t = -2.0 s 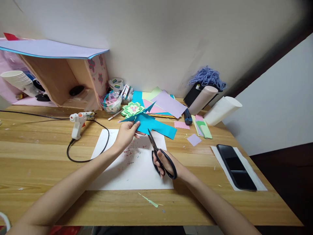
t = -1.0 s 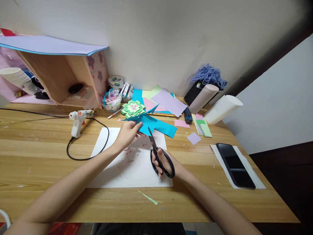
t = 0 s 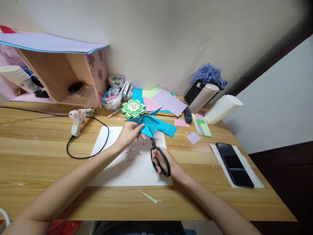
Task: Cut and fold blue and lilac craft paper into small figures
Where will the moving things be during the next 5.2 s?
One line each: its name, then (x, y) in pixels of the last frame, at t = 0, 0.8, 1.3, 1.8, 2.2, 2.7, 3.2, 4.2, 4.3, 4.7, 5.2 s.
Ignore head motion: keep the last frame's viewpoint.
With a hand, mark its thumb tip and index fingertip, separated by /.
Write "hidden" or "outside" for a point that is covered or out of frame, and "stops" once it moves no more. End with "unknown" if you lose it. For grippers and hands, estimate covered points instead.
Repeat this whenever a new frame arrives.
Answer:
black-handled scissors: (156, 151) (157, 151) (157, 151) (157, 151) (157, 151) (158, 151) (158, 151) (178, 133) (179, 134) (186, 133) (186, 133)
folded blue paper figure: (146, 123) (147, 123) (149, 126) (150, 127) (150, 128) (151, 128) (152, 129) (147, 118) (150, 121) (160, 133) (157, 137)
left hand: (147, 124)/(142, 131) (148, 125)/(144, 135) (148, 127)/(144, 137) (148, 128)/(143, 138) (148, 129)/(143, 138) (149, 130)/(145, 140) (150, 131)/(145, 142) (142, 124)/(140, 134) (145, 127)/(142, 137) (154, 137)/(154, 141) (156, 133)/(155, 134)
right hand: (153, 149)/(152, 157) (154, 149)/(153, 157) (154, 148)/(152, 157) (155, 148)/(151, 157) (154, 148)/(152, 157) (153, 148)/(152, 156) (153, 148)/(152, 157) (177, 134)/(181, 138) (179, 135)/(183, 137) (169, 134)/(163, 130) (163, 138)/(160, 135)

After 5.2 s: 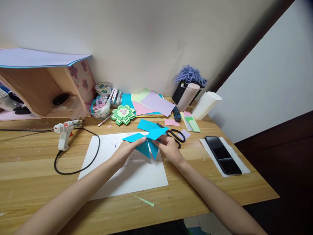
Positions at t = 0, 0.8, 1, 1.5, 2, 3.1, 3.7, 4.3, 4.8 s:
left hand: (145, 137)/(146, 137) (145, 134)/(152, 145) (150, 143)/(152, 145) (150, 144)/(152, 143) (150, 143)/(148, 139) (149, 144)/(145, 148) (147, 143)/(146, 145) (148, 142)/(147, 143) (149, 142)/(149, 141)
right hand: (153, 140)/(150, 138) (163, 144)/(155, 140) (158, 148)/(151, 146) (158, 152)/(151, 153) (158, 136)/(158, 136) (156, 138)/(157, 138) (152, 152)/(150, 149) (152, 144)/(153, 145) (152, 142)/(155, 145)

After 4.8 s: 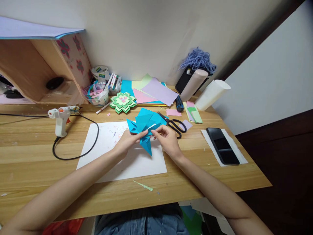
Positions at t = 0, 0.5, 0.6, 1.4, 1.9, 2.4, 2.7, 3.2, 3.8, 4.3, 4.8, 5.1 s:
left hand: (149, 131)/(149, 130) (151, 134)/(149, 132) (151, 134)/(149, 131) (150, 135)/(150, 133) (149, 136)/(148, 136) (147, 134)/(145, 135) (147, 135)/(145, 137) (146, 134)/(145, 136) (146, 132)/(145, 135) (147, 136)/(142, 139) (149, 137)/(139, 141) (148, 138)/(140, 142)
right hand: (152, 130)/(155, 134) (152, 131)/(155, 134) (152, 131)/(155, 134) (153, 131)/(158, 121) (149, 136)/(155, 123) (154, 133)/(151, 122) (153, 131)/(153, 130) (156, 135)/(149, 132) (155, 138)/(147, 136) (151, 138)/(149, 135) (150, 139)/(150, 137) (151, 138)/(148, 139)

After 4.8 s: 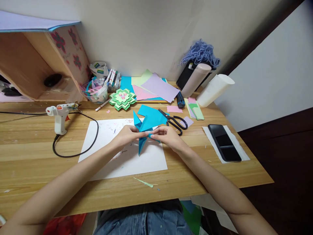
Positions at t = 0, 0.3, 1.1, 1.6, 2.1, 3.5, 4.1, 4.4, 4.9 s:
folded blue paper figure: (145, 132) (146, 132) (146, 133) (146, 134) (146, 132) (148, 142) (148, 137) stops
left hand: (149, 134)/(139, 139) (149, 135)/(141, 140) (149, 136)/(142, 140) (147, 135)/(142, 139) (148, 134)/(144, 137) (149, 146)/(135, 146) (151, 136)/(143, 142) (150, 136)/(145, 140) (149, 133)/(146, 137)
right hand: (150, 137)/(150, 134) (151, 135)/(148, 136) (150, 138)/(150, 137) (149, 136)/(151, 137) (156, 137)/(147, 132) (161, 121)/(153, 128) (153, 134)/(157, 131) (153, 132)/(156, 130) (153, 132)/(155, 131)

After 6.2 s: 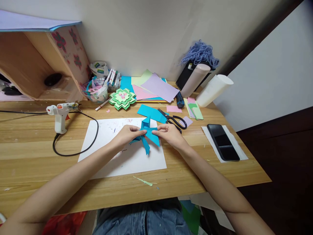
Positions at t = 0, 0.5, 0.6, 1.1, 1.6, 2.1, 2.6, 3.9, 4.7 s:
left hand: (148, 131)/(146, 137) (148, 130)/(147, 136) (147, 130)/(147, 135) (147, 130)/(147, 135) (146, 130)/(147, 135) (144, 128)/(144, 133) (145, 130)/(142, 134) (145, 137)/(138, 141) (147, 138)/(142, 141)
right hand: (151, 133)/(156, 134) (152, 130)/(152, 131) (152, 130)/(150, 129) (152, 130)/(153, 129) (152, 130)/(152, 128) (154, 134)/(147, 132) (150, 136)/(147, 133) (151, 136)/(150, 136) (152, 134)/(146, 135)

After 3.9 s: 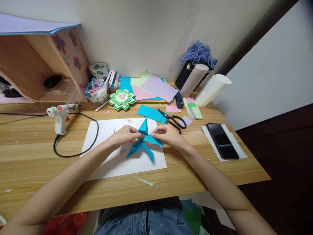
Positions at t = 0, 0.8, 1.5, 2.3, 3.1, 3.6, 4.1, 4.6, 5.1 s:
left hand: (145, 137)/(138, 141) (147, 138)/(142, 141) (149, 133)/(147, 136) (148, 139)/(145, 140) (149, 137)/(145, 140) (149, 136)/(145, 138) (150, 135)/(148, 136) (151, 135)/(148, 135) (149, 136)/(146, 138)
right hand: (151, 136)/(150, 136) (151, 135)/(146, 135) (152, 133)/(153, 133) (153, 134)/(156, 133) (152, 132)/(157, 131) (152, 131)/(158, 131) (152, 130)/(160, 128) (149, 135)/(153, 127) (153, 131)/(151, 128)

